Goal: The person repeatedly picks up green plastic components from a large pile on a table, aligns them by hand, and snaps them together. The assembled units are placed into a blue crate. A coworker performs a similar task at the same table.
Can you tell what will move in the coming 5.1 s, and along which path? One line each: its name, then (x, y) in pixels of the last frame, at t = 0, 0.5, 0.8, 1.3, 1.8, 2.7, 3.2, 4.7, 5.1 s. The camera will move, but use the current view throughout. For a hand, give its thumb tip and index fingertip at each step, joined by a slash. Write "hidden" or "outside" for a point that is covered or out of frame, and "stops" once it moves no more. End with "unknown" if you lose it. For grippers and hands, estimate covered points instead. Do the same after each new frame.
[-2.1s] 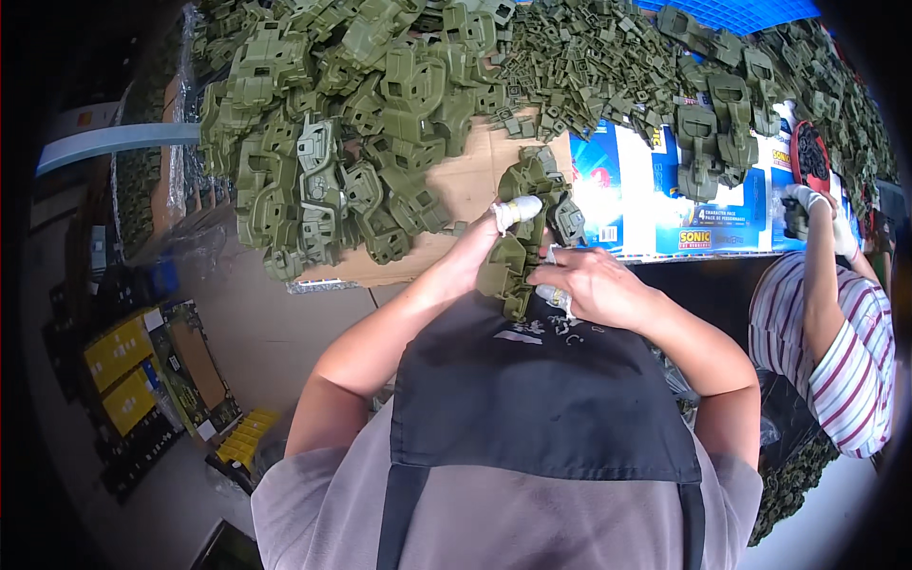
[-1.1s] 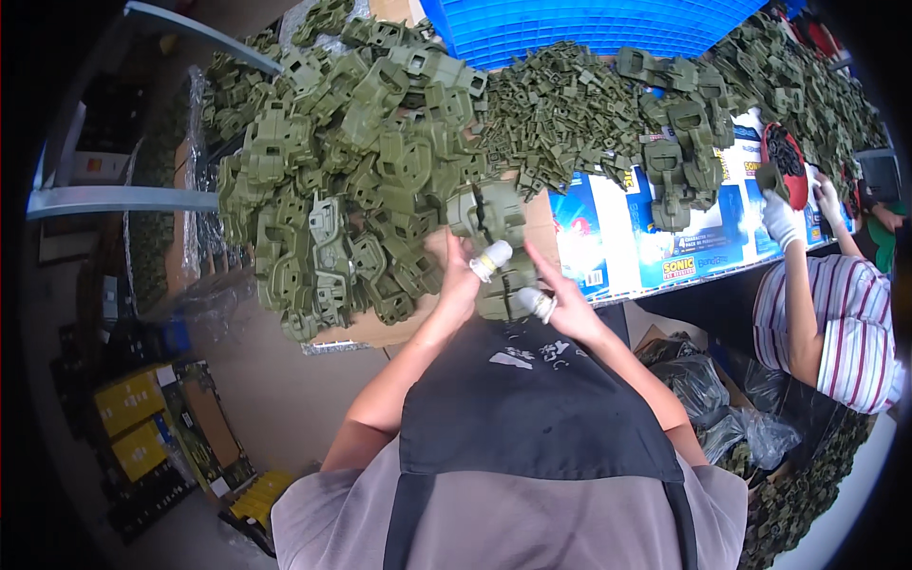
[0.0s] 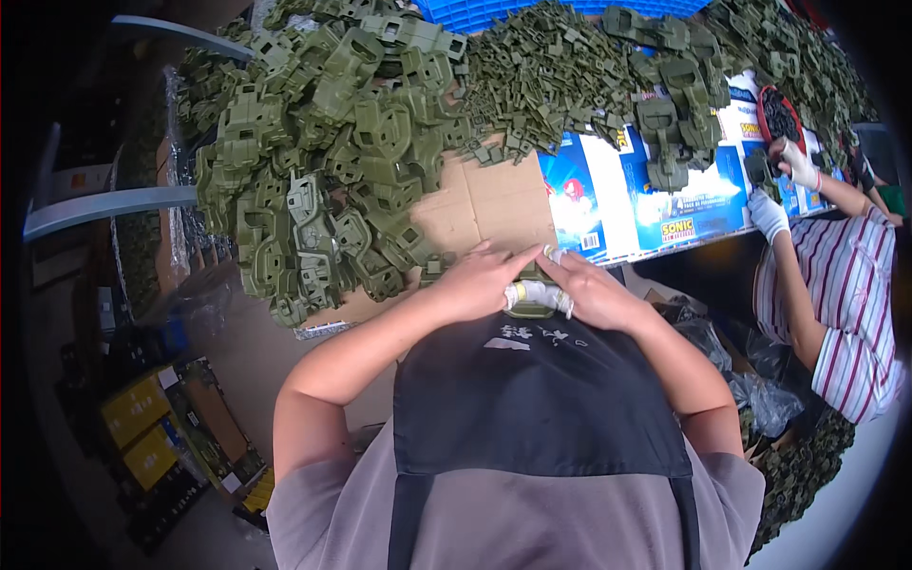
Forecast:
green plastic toy car body half: (524, 292) (522, 282) (505, 281) (511, 290) (498, 229) (579, 203) (713, 72) hidden hidden
green plastic toy car body half: (507, 230) (524, 259) (503, 260) (504, 262) (522, 214) (579, 185) (718, 65) hidden hidden
green plastic toy car body half: hidden hidden hidden hidden hidden hidden (321, 218) (362, 245) (403, 251)
small green plastic insert: hidden hidden hidden hidden hidden hidden hidden (432, 265) (462, 236)
left hand: (519, 295)/(537, 243) (505, 294)/(509, 194) (474, 293)/(464, 232) (479, 305)/(480, 246) (508, 249)/(482, 171) (535, 247)/(483, 146) (319, 235)/(296, 204) (309, 248)/(362, 211) (383, 227)/(396, 211)
right hand: (554, 295)/(543, 251) (559, 286)/(551, 250) (547, 268)/(539, 219) (506, 279)/(470, 232) (530, 238)/(537, 147) (651, 218)/(649, 179) (711, 85)/(724, 67) (536, 246)/(516, 225) (499, 249)/(477, 240)

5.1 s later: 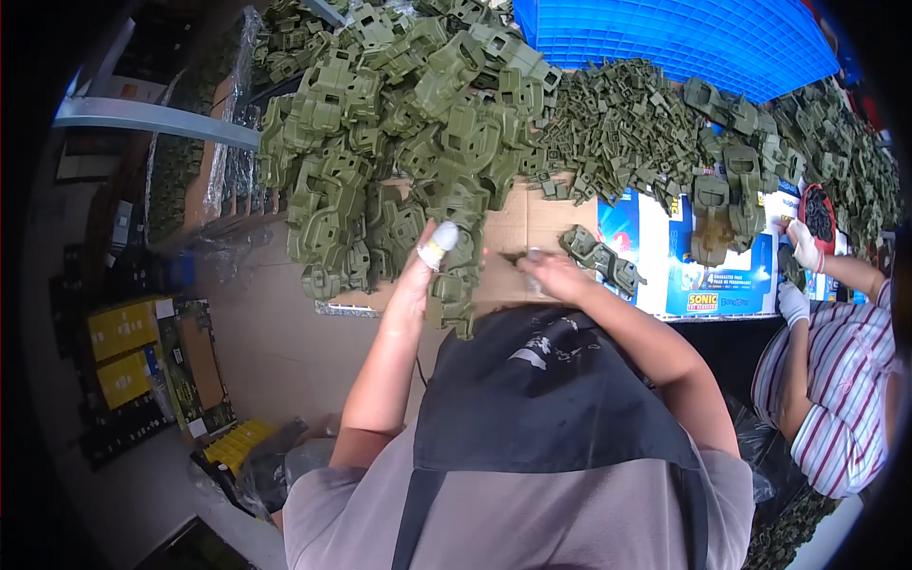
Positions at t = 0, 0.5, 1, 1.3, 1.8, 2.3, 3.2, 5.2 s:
green plastic toy car body half: (456, 259) (506, 275) (514, 285) (513, 288) (525, 291) (513, 242) (544, 292) (518, 230)
green plastic toy car body half: (598, 259) (598, 259) (598, 259) (598, 259) (598, 259) (598, 259) (598, 259) (536, 228)
small green plastic insert: (516, 259) (597, 240) (590, 245) (592, 249) (587, 264) hidden hidden hidden
small green plastic insert: hidden hidden hidden hidden hidden (661, 161) (561, 308) hidden
left hand: (445, 232)/(456, 219) (517, 250)/(519, 233) (538, 271)/(541, 238) (536, 280)/(543, 243) (542, 306)/(553, 261) (505, 200)/(526, 206) (557, 262)/(561, 251) (523, 237)/(488, 202)
right hand: (539, 279)/(520, 265) (593, 271)/(596, 248) (585, 259)/(587, 247) (590, 278)/(574, 255) (592, 293)/(571, 268) (641, 162)/(666, 153) (585, 335)/(551, 323) (558, 302)/(561, 267)

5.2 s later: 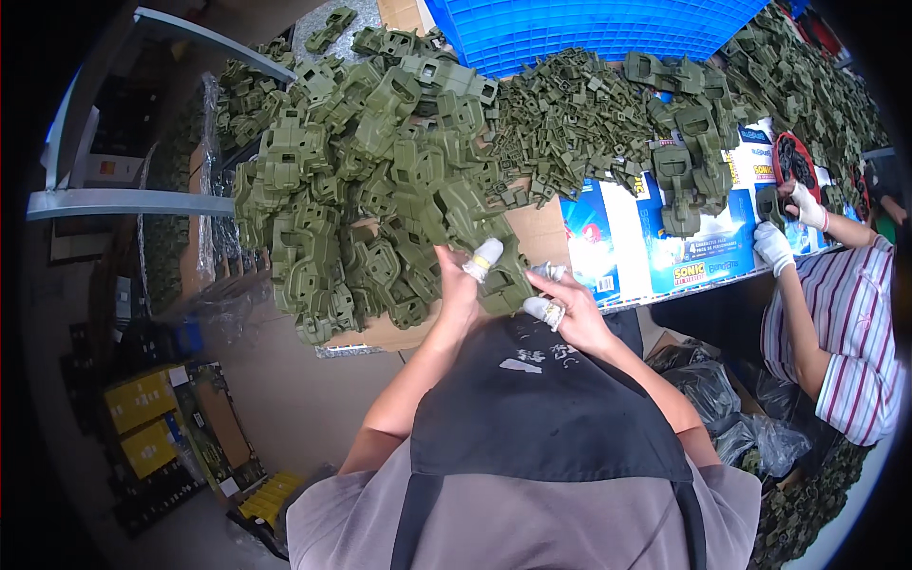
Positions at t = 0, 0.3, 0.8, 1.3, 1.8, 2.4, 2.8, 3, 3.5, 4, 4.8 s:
green plastic toy car body half: (480, 245) (481, 247) (476, 253) (534, 328) (533, 327) (527, 313) (512, 316) (518, 318) (543, 319) stops
green plastic toy car body half: (496, 239) (496, 238) (489, 243) (537, 303) (533, 304) (529, 292) (511, 295) (515, 297) (535, 291) (537, 293) (536, 301)
left hand: (487, 251)/(450, 224) (485, 250)/(447, 223) (471, 249)/(437, 219) (519, 320)/(543, 280) (522, 325)/(536, 284) (491, 323)/(488, 276) (494, 330)/(498, 280) (501, 325)/(508, 278) (506, 313)/(507, 271) (508, 315)/(517, 276) (510, 322)/(515, 286)
right hand: (532, 306)/(528, 272) (537, 301)/(532, 267) (541, 283)/(529, 256) (562, 319)/(551, 282) (550, 322)/(544, 292) (576, 310)/(573, 274) (521, 313)/(497, 266) (531, 307)/(515, 251) (526, 301)/(515, 271) (526, 304)/(504, 264) (531, 298)/(495, 270)

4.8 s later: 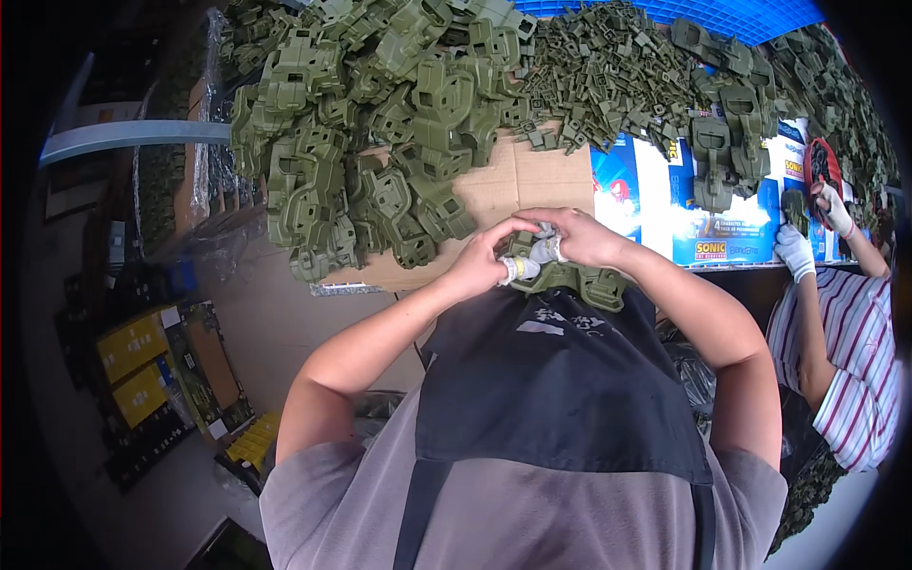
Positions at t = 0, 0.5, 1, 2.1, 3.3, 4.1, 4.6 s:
green plastic toy car body half: (563, 278) (562, 207) (568, 242) (772, 120) hidden hidden hidden
green plastic toy car body half: (559, 254) (584, 194) (574, 221) (778, 112) hidden hidden hidden
green plastic toy car body half: hidden hidden hidden (314, 207) (521, 207) (479, 201) (518, 240)
green plastic toy car body half: hidden hidden hidden (327, 201) (549, 205) (590, 211) (590, 211)
small green plastic insert: hidden hidden hidden hidden hidden (618, 80) (565, 200)
left hand: (529, 272)/(539, 234) (566, 209)/(552, 144) (528, 280)/(508, 167) (332, 236)/(306, 196) (526, 258)/(506, 201) (485, 178)/(463, 150) (542, 237)/(547, 194)
right hand: (553, 249)/(517, 214) (596, 200)/(609, 124) (623, 268)/(630, 203) (777, 143)/(792, 119) (550, 267)/(572, 190) (618, 92)/(617, 78) (580, 220)/(572, 202)

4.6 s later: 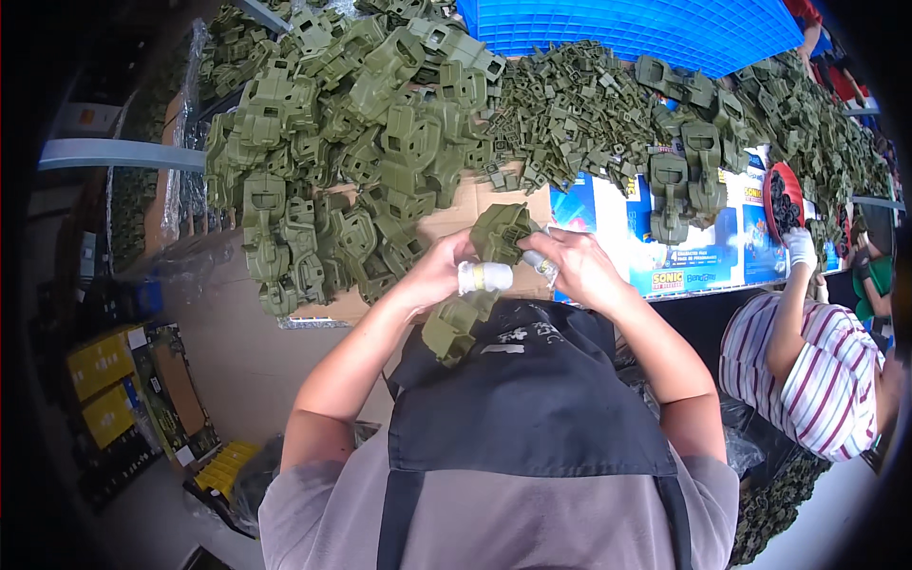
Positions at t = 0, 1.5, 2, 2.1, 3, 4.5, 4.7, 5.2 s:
green plastic toy car body half: (477, 282) (480, 281) (483, 292) (482, 288) (467, 234) (495, 304) (488, 303) (510, 260)
green plastic toy car body half: (547, 249) (547, 249) (547, 249) (547, 249) (484, 228) (497, 282) (489, 283) (533, 248)
left hand: (499, 279)/(504, 237) (483, 247)/(492, 243) (490, 258)/(490, 248) (484, 258)/(488, 248) (482, 239)/(456, 209) (473, 315)/(475, 258) (472, 321)/(472, 266) (497, 294)/(449, 203)
right hand: (536, 261)/(529, 244) (530, 320)/(508, 312) (524, 330)/(499, 324) (511, 336)/(498, 321) (527, 276)/(529, 232) (506, 313)/(507, 250) (489, 317)/(474, 261) (539, 254)/(550, 180)

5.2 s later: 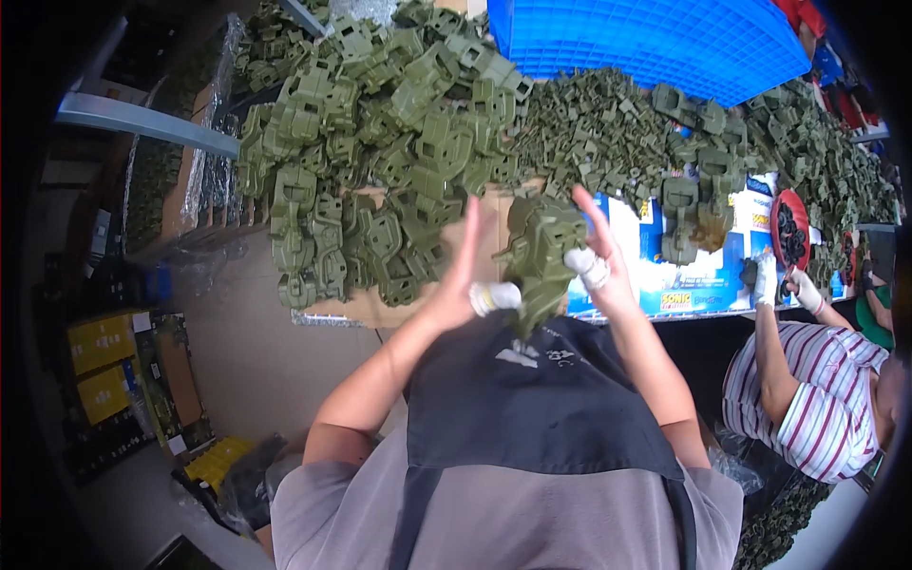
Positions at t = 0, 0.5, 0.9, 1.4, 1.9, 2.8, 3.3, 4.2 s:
green plastic toy car body half: (536, 264) (560, 286) (591, 272) (747, 161) hidden hidden hidden hidden
green plastic toy car body half: (557, 254) (571, 268) (592, 256) (754, 153) hidden hidden hidden hidden
green plastic toy car body half: hidden hidden hidden (296, 233) (479, 314) (451, 234) (498, 265) (485, 280)
green plastic toy car body half: hidden hidden hidden (313, 226) (491, 295) (556, 264) hidden hidden
small green plastic insert: hidden hidden hidden hidden hidden (549, 180) (541, 235) (526, 239)
left hand: (521, 295)/(482, 206) (516, 316)/(513, 225) (547, 300)/(542, 219) (308, 248)/(262, 225) (454, 336)/(466, 272) (417, 227)/(469, 224) (516, 253)/(517, 215) (495, 263)/(493, 245)
right hand: (563, 259)/(576, 192) (586, 299)/(597, 240) (633, 295)/(649, 247) (749, 174)/(761, 159) (553, 314)/(490, 262) (554, 195)/(547, 184) (556, 248)/(551, 227) (547, 257)/(532, 235)

